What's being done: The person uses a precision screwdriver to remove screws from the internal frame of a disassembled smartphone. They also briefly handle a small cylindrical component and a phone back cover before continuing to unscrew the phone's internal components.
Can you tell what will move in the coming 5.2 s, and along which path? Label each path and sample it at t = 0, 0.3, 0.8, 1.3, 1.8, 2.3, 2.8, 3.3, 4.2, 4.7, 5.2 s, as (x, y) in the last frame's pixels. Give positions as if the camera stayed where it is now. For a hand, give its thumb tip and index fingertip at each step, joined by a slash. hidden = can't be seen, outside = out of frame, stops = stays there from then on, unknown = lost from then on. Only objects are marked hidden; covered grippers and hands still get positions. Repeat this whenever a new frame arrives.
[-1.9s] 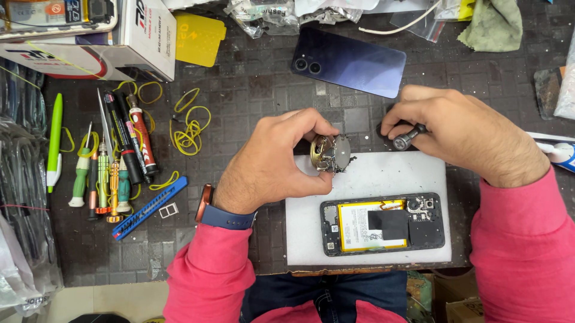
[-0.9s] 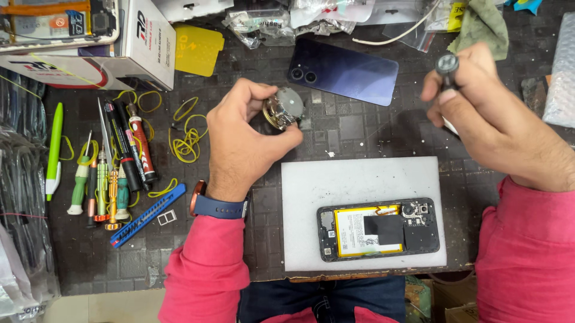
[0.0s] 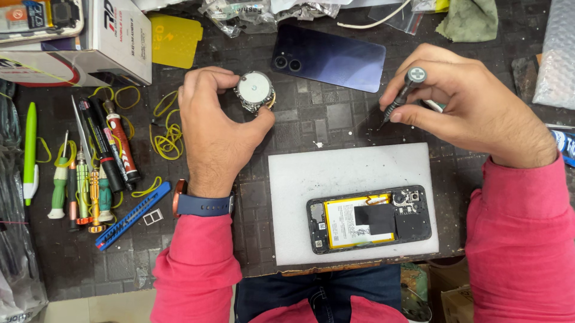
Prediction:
grey metal precision screwdriver: (401, 96) (407, 94) (517, 121) (465, 216) (462, 212) (464, 215) (466, 214) (466, 216) (467, 218) (452, 231) (445, 220)
left hand: (261, 108)/(234, 84) (259, 107)/(233, 84) (260, 104)/(227, 70) (277, 110)/(254, 109) (282, 114)/(263, 120) (288, 114)/(269, 122) (392, 250)/(397, 200) (385, 260)/(385, 218) (387, 262)/(393, 211) (386, 257)/(395, 212) (352, 181)/(370, 173)
right hand: (392, 118)/(385, 104) (399, 110)/(391, 96) (515, 126)/(530, 96) (444, 217)/(510, 189) (442, 217)/(503, 193) (438, 220)/(504, 196) (436, 218)/(506, 200) (438, 217)/(507, 199) (438, 220)/(513, 200) (420, 226)/(488, 220) (468, 236)/(478, 201)

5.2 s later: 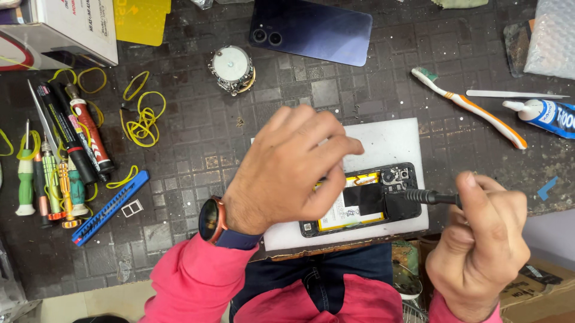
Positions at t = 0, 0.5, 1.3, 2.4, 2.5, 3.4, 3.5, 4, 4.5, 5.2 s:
grey metal precision screwdriver: (431, 196) (430, 200) (427, 201) (425, 201) (441, 193) (450, 117) (473, 123) (450, 150) stops
left hand: (334, 161)/(352, 151) (323, 150)/(337, 143) (313, 160)/(303, 166) (313, 162)/(305, 166) (314, 162)/(305, 166) (313, 161)/(305, 165) (314, 161)/(306, 165) stops
right hand: (455, 211)/(465, 174) (451, 209)/(460, 181) (421, 202)/(454, 180) (410, 208)/(459, 176) (422, 198)/(484, 171) (426, 121)/(481, 103) (447, 126)/(510, 102) (437, 149)/(482, 118) (430, 152)/(479, 121) (432, 154)/(482, 124)

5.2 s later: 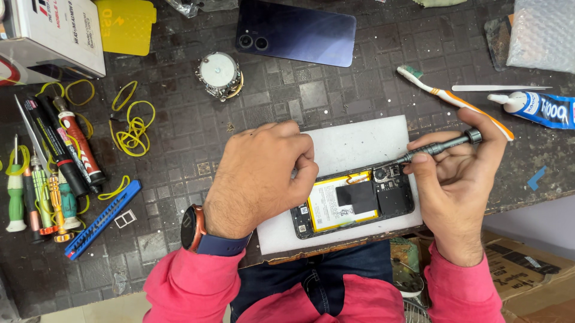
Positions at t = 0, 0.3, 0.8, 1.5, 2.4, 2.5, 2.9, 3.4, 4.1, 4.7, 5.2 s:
grey metal precision screwdriver: (433, 149) (437, 151) (433, 176) (438, 177) (436, 148) stops
left hand: (303, 160)/(300, 165) (304, 160)/(299, 165) (370, 198)/(355, 182) (367, 194)/(357, 183) (360, 184)/(362, 167) (360, 182)/(362, 165) (358, 181)/(363, 163) stops
right hand: (418, 151)/(463, 120) (417, 152)/(469, 122) (413, 178)/(474, 153) (418, 183)/(479, 154) (421, 150)/(466, 121) (422, 150)/(465, 119) (419, 150)/(463, 120) (419, 151)/(463, 121) (418, 151)/(461, 121) (419, 153)/(466, 118) (418, 151)/(464, 115)

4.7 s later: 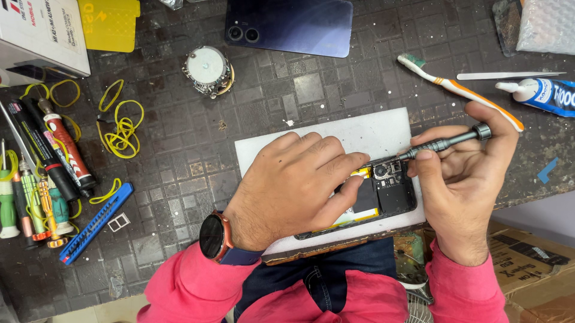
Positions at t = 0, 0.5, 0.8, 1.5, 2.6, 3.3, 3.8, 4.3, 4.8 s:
grey metal precision screwdriver: (438, 144) (439, 145) (439, 144) (438, 157) (395, 173) (396, 168) (391, 175) (387, 178) (397, 166)
left hand: (355, 183)/(361, 161) (354, 181)/(359, 161) (354, 182)/(359, 160) (353, 183)/(359, 159) (352, 183)/(354, 160) (350, 188)/(349, 163) (351, 194)/(346, 168) stops
right hand: (422, 149)/(473, 110) (421, 146)/(471, 107) (423, 146)/(471, 111) (416, 159)/(477, 132) (387, 182)/(407, 152) (388, 170)/(404, 134) (386, 179)/(399, 147) (387, 182)/(399, 162) (384, 173)/(414, 137)

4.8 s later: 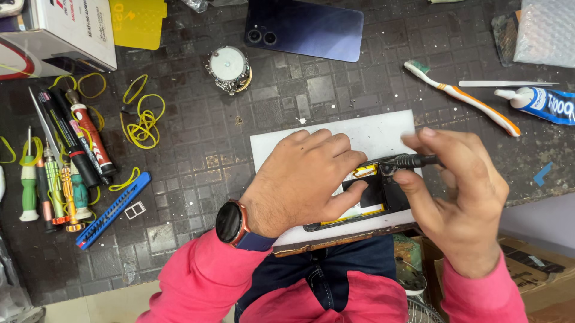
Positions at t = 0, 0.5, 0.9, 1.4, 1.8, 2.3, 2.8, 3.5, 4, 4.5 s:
grey metal precision screwdriver: (409, 161) (400, 159) (407, 159) (489, 90) (407, 95) (408, 93) (476, 155) (482, 162) stops
left hand: (362, 189)/(357, 162) (361, 187)/(357, 162) (360, 188)/(355, 163) (341, 150)/(335, 139) (329, 144)/(333, 133) (325, 144)/(332, 132) (324, 142)/(332, 132) (323, 144)/(334, 137) stops
right hand: (395, 168)/(425, 132) (384, 166)/(410, 135) (383, 166)/(425, 131) (455, 104)/(525, 53) (390, 107)/(430, 75) (388, 102)/(434, 75) (448, 159)/(520, 113) (457, 163)/(536, 134) (456, 165)/(529, 136) (455, 166)/(527, 137)

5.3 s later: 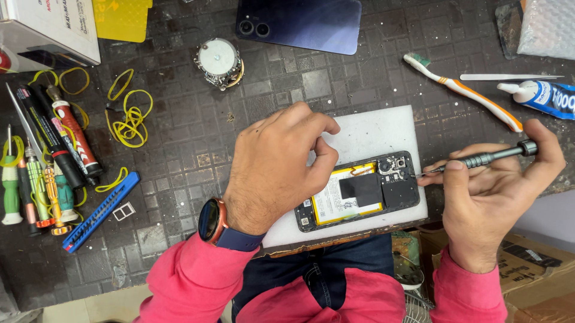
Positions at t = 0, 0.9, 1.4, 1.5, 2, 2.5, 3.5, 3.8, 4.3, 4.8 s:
grey metal precision screwdriver: (476, 161) (475, 159) (474, 159) (475, 160) (465, 189) (456, 183) (460, 180) (456, 179) (455, 187) (501, 184)
left hand: (319, 142)/(329, 134) (319, 144)/(329, 135) (320, 146)/(330, 135) (320, 146)/(330, 135) (321, 146)/(330, 135) (319, 145)/(328, 134) (309, 123)/(307, 98) (282, 98)/(280, 73) (263, 128)/(267, 108) (272, 131)/(274, 111)
right hand: (454, 161)/(527, 131) (452, 160)/(523, 131) (453, 161)/(521, 133) (452, 163)/(523, 137) (430, 181)/(506, 180) (471, 189)/(490, 165) (442, 181)/(505, 152) (434, 181)/(496, 159) (431, 187)/(491, 177) (469, 181)/(522, 150)

